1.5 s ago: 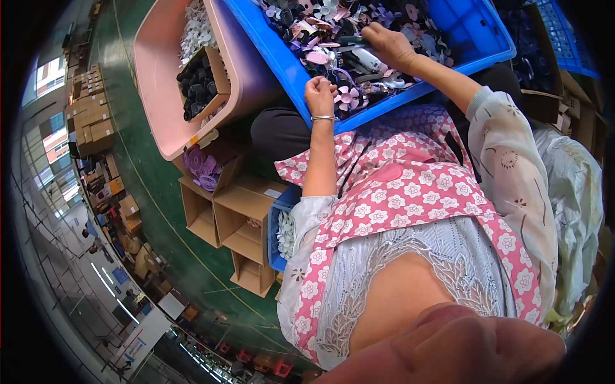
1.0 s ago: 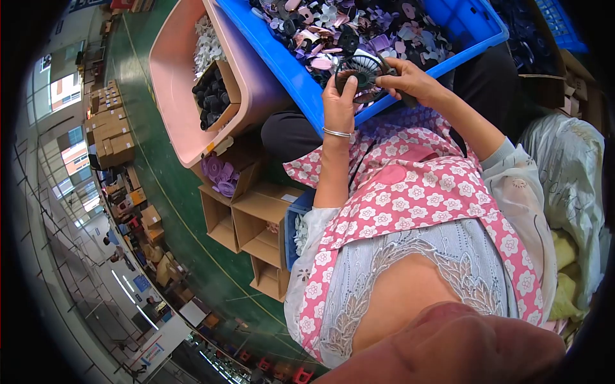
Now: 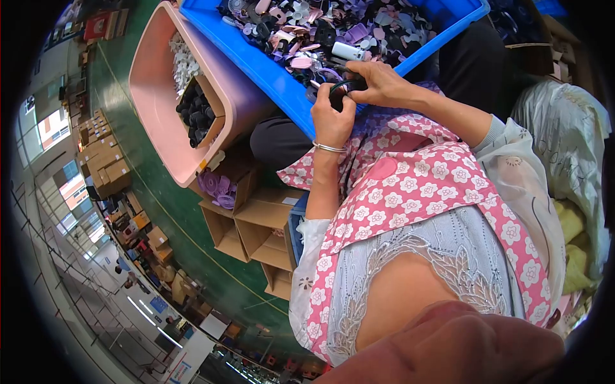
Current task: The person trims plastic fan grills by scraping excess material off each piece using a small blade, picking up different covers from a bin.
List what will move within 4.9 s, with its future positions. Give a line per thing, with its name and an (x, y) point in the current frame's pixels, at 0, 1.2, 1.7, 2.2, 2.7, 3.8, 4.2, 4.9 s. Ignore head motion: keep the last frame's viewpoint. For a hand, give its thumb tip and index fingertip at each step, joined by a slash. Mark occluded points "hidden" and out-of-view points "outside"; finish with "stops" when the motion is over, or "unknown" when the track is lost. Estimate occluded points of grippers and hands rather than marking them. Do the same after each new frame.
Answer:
dark green round fan grill: (346, 92) (342, 88) (345, 89) (348, 89) (342, 93) (303, 99) (293, 96) (310, 100)
small black-handled trimming blade: (352, 74) (365, 62) (350, 68) (349, 76) (346, 84) (381, 85) (362, 95) (342, 97)
left hand: (349, 96)/(340, 87) (341, 86)/(334, 78) (342, 93)/(338, 86) (345, 94)/(337, 86) (342, 102)/(333, 95) (293, 99)/(289, 90) (287, 103)/(287, 92) (312, 104)/(306, 92)
right hand: (354, 94)/(355, 77) (353, 77)/(355, 72) (349, 86)/(340, 66) (346, 90)/(349, 77) (344, 97)/(345, 80) (360, 68)/(348, 56) (364, 102)/(347, 83) (357, 110)/(328, 98)

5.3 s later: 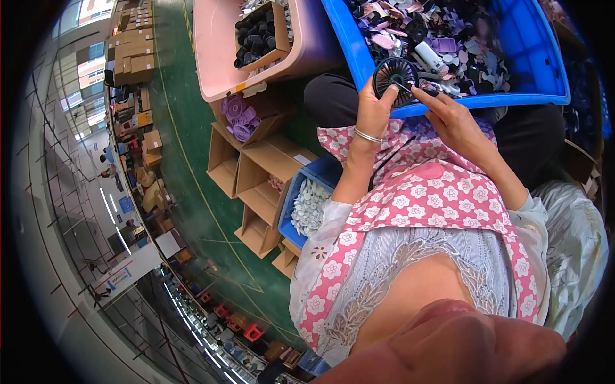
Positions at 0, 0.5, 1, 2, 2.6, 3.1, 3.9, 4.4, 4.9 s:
dark green round fan grill: (395, 81) (397, 80) (402, 75) (399, 58) (383, 72) (399, 81) (401, 85) (392, 73) (389, 73)
small black-handled trimming blade: (426, 94) (425, 97) (431, 84) (432, 95) (428, 99) (423, 100) (423, 96) (440, 106) (438, 113)
left hand: (397, 87)/(397, 71) (399, 86)/(398, 70) (404, 77)/(403, 65) (397, 66)/(393, 52) (386, 71)/(381, 62) (400, 83)/(399, 70) (401, 88)/(403, 74) (393, 85)/(386, 66) (391, 78)/(377, 60)
right hand: (431, 115)/(416, 89) (432, 115)/(418, 90) (437, 101)/(422, 79) (420, 85)/(412, 70) (435, 115)/(422, 91) (430, 118)/(417, 92) (434, 111)/(419, 92) (432, 99)/(419, 79) (431, 102)/(417, 81)

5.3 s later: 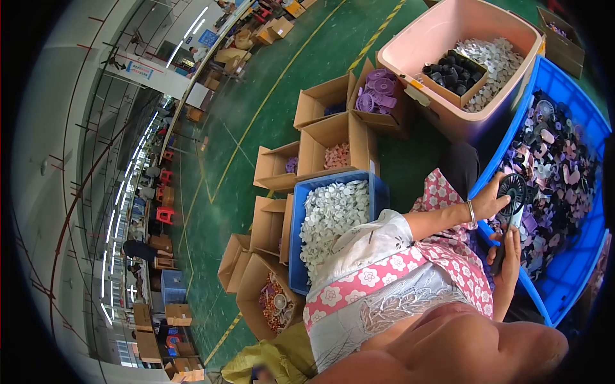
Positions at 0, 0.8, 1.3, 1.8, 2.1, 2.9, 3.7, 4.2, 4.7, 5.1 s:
dark green round fan grill: (511, 194) (504, 194) (508, 199) (507, 201) (506, 201) (503, 201) (533, 185) (545, 252) hidden hidden
small black-handled trimming blade: (502, 248) (501, 247) (513, 226) (513, 223) (512, 224) (506, 233) (536, 271) (546, 269) hidden hidden
left hand: (508, 199)/(511, 180) (506, 196)/(509, 185) (507, 202)/(513, 193) (506, 208)/(512, 194) (505, 208)/(512, 194) (495, 208)/(504, 197) (536, 176)/(537, 180) (532, 196)/(522, 215) (490, 219)/(491, 210) (491, 217)/(492, 211)
right hand: (511, 232)/(505, 227) (508, 237)/(504, 224) (508, 241)/(518, 223) (506, 239)/(517, 221) (506, 241)/(515, 222) (509, 233)/(507, 222) (528, 275)/(526, 276) (543, 264)/(533, 274) unknown

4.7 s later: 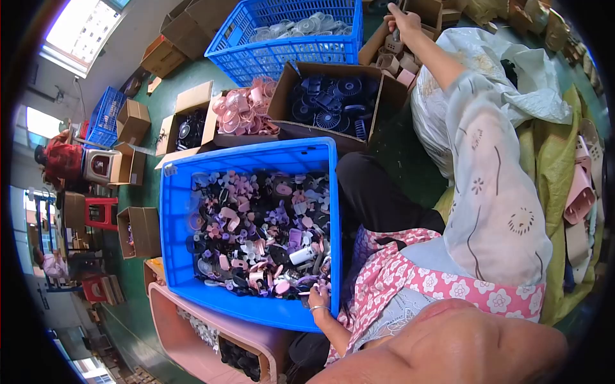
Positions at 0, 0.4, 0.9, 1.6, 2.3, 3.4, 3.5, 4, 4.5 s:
black round fan grill: hidden hidden hidden hidden (282, 270) (316, 309) (317, 310) (318, 306) (309, 307)
small black-handled trimming blade: (398, 24) (323, 83) (294, 196) (287, 225) (281, 252) (307, 291) (308, 291) (315, 298) (311, 288)
left hand: (324, 286)/(316, 286) (321, 286)/(316, 286) (297, 289)/(292, 285) (282, 281)/(282, 282) (299, 271)/(276, 275) (314, 313)/(309, 307) (314, 311)/(313, 308) (322, 308)/(313, 307) (304, 304)/(301, 302)
right hand: (389, 3)/(388, 15) (316, 94)/(319, 96) (279, 207)/(287, 204) (299, 201)/(295, 197) (281, 244)/(273, 247) (312, 306)/(309, 301) (314, 307)/(308, 302) (322, 305)/(316, 297) (306, 302)/(309, 297)

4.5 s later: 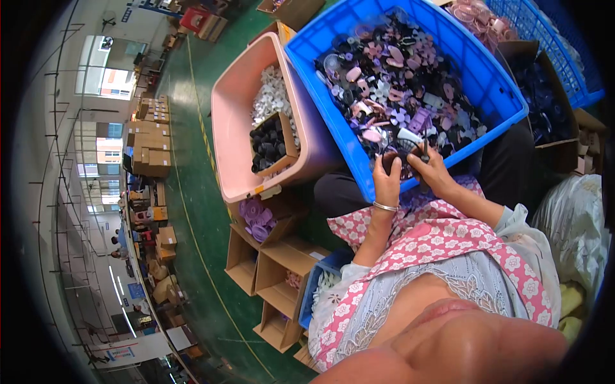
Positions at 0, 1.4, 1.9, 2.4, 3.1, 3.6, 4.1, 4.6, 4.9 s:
black round fan grill: (400, 163) (399, 153) (402, 162) (399, 169) (399, 169) (404, 172) (381, 170) stops
small black-handled trimming blade: (425, 154) (417, 144) (412, 149) (415, 149) (420, 153) (417, 163) (421, 157) (399, 172) (401, 173)
left hand: (397, 158)/(395, 155) (392, 159)/(385, 153) (400, 172)/(396, 164) (397, 167)/(394, 163) (398, 172)/(396, 164) (407, 178)/(398, 167) (379, 173)/(375, 165) (384, 172)/(377, 159) (388, 172)/(386, 160)
right hand: (409, 156)/(412, 157) (407, 149)/(409, 149) (408, 165)/(405, 156) (403, 161)/(403, 155) (407, 167)/(408, 159) (410, 176)/(417, 162) (420, 162)/(412, 150) (411, 185)/(395, 168) (412, 184)/(396, 168)

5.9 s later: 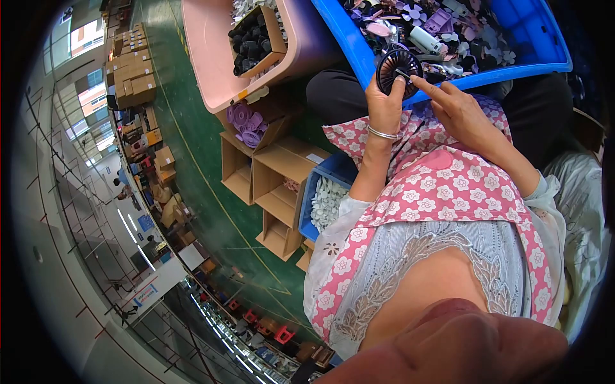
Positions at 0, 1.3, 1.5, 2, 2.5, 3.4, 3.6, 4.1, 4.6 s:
black round fan grill: (399, 74) (393, 57) (393, 62) (386, 66) (397, 72) (399, 75) (400, 75) (402, 74) (400, 56)
small black-handled trimming blade: (422, 84) (417, 77) (432, 86) (439, 112) (420, 85) (421, 87) (422, 87) (429, 79) (453, 95)
left hand: (401, 76)/(397, 61) (394, 66)/(391, 55) (396, 72)/(390, 57) (388, 65)/(382, 53) (398, 74)/(398, 61) (401, 77)/(398, 62) (401, 78)/(400, 63) (404, 80)/(403, 64) (403, 61)/(398, 45)
right hand: (436, 104)/(416, 76) (419, 88)/(403, 68) (429, 82)/(416, 60) (430, 107)/(414, 85) (435, 103)/(414, 77) (441, 110)/(418, 77) (441, 111)/(418, 80) (445, 100)/(420, 81) (444, 86)/(425, 65)

